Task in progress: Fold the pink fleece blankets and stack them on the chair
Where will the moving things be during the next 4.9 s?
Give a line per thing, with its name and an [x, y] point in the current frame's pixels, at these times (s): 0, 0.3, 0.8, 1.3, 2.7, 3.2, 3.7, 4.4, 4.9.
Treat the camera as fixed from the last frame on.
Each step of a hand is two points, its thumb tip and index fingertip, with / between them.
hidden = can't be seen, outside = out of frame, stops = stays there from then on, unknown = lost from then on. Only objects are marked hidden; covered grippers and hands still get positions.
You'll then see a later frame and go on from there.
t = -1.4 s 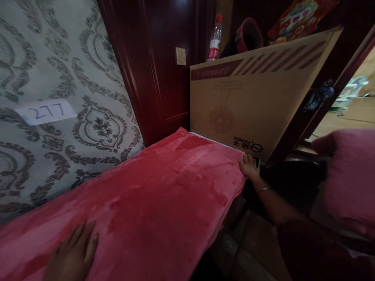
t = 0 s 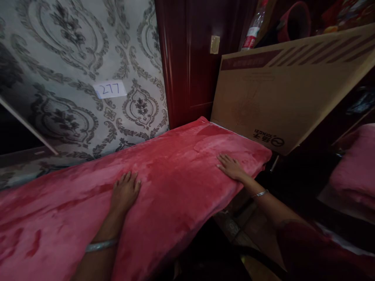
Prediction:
coral-pink fleece blanket: [126, 199] [126, 199] [126, 199] [126, 199] [126, 199] [126, 199] [126, 199] [148, 208] [140, 211]
left hand: [138, 181]/[136, 173] [136, 181]/[135, 174] [141, 184]/[139, 176] [141, 184]/[139, 176] [85, 275]/[77, 254] outside outside outside outside
right hand: [216, 165]/[215, 157] [227, 163]/[226, 156] [179, 174]/[176, 164] [239, 156]/[246, 154] [193, 178]/[190, 169] unknown

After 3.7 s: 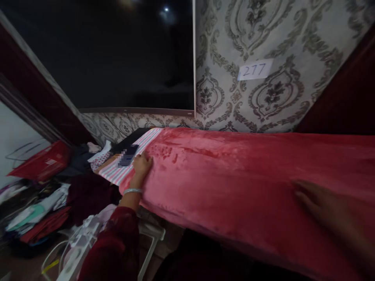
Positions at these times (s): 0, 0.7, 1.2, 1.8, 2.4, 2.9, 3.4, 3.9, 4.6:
coral-pink fleece blanket: [270, 187] [269, 186] [266, 184] [264, 182] [260, 180] [262, 184] [264, 187] [267, 194] [272, 194]
left hand: [151, 157]/[145, 152] [160, 159]/[163, 159] [158, 155]/[161, 156] [156, 149]/[158, 151] [160, 155]/[159, 152] [156, 145]/[152, 150] [154, 138]/[147, 145] [167, 163]/[165, 160] [160, 173]/[158, 171]

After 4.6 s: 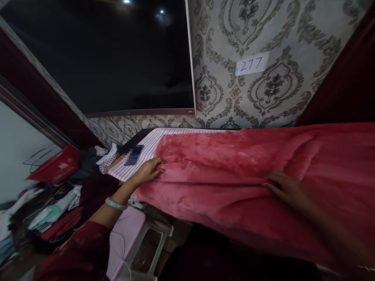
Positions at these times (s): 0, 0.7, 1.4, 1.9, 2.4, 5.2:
coral-pink fleece blanket: [272, 183] [262, 187] [263, 183] [269, 184] [270, 181] [250, 164]
left hand: [164, 169]/[162, 167] [154, 172]/[146, 177] [143, 160]/[139, 165] [159, 174]/[161, 169] [160, 168]/[159, 171] [155, 159]/[151, 163]
right hand: [263, 181]/[263, 183] [266, 184]/[265, 182] [266, 183]/[264, 184] [265, 183]/[265, 184] [265, 181]/[262, 182] [223, 177]/[221, 174]

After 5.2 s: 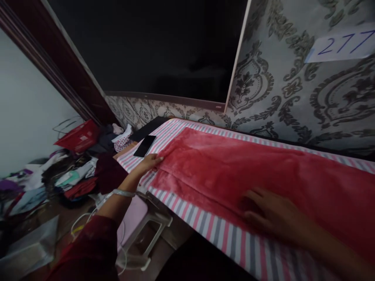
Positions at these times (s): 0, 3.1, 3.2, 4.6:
coral-pink fleece blanket: [299, 203] [263, 182] [260, 175] [289, 190]
left hand: [166, 156]/[161, 160] [151, 173]/[149, 174] [151, 174]/[148, 176] [179, 155]/[181, 146]
right hand: [249, 203]/[244, 196] [196, 138]/[198, 133] [193, 137]/[195, 133] [216, 148]/[210, 139]

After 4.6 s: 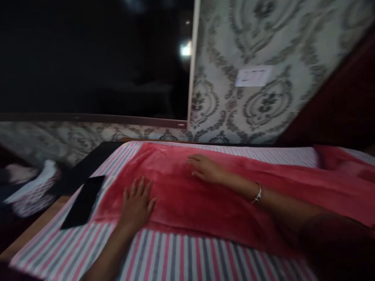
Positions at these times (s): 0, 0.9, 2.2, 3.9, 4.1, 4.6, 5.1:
coral-pink fleece blanket: [270, 199] [255, 188] [278, 187] [256, 165] [260, 167] [268, 172] [270, 173]
left hand: [150, 196]/[150, 181] [257, 164]/[250, 154] [254, 154]/[254, 153] [334, 194]/[330, 191] [366, 234]/[370, 231] [364, 227]/[364, 232] [361, 237]/[365, 243]
right hand: [193, 173]/[184, 164] outside outside outside outside outside outside

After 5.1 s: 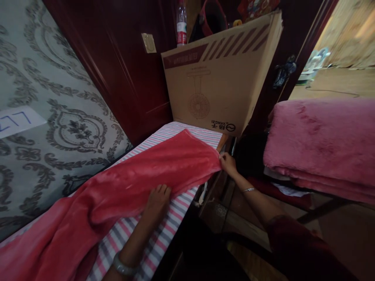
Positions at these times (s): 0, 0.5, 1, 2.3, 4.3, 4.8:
coral-pink fleece blanket: [91, 215] [86, 221] [82, 226] [88, 230] [98, 225] [96, 229]
left hand: [163, 196]/[170, 194] [168, 199]/[171, 188] [152, 196]/[154, 186] [117, 229]/[111, 223] [160, 221]/[158, 225] [167, 200]/[170, 202]
right hand: [219, 157]/[219, 157] [215, 150]/[217, 152] [210, 119]/[215, 120] unknown

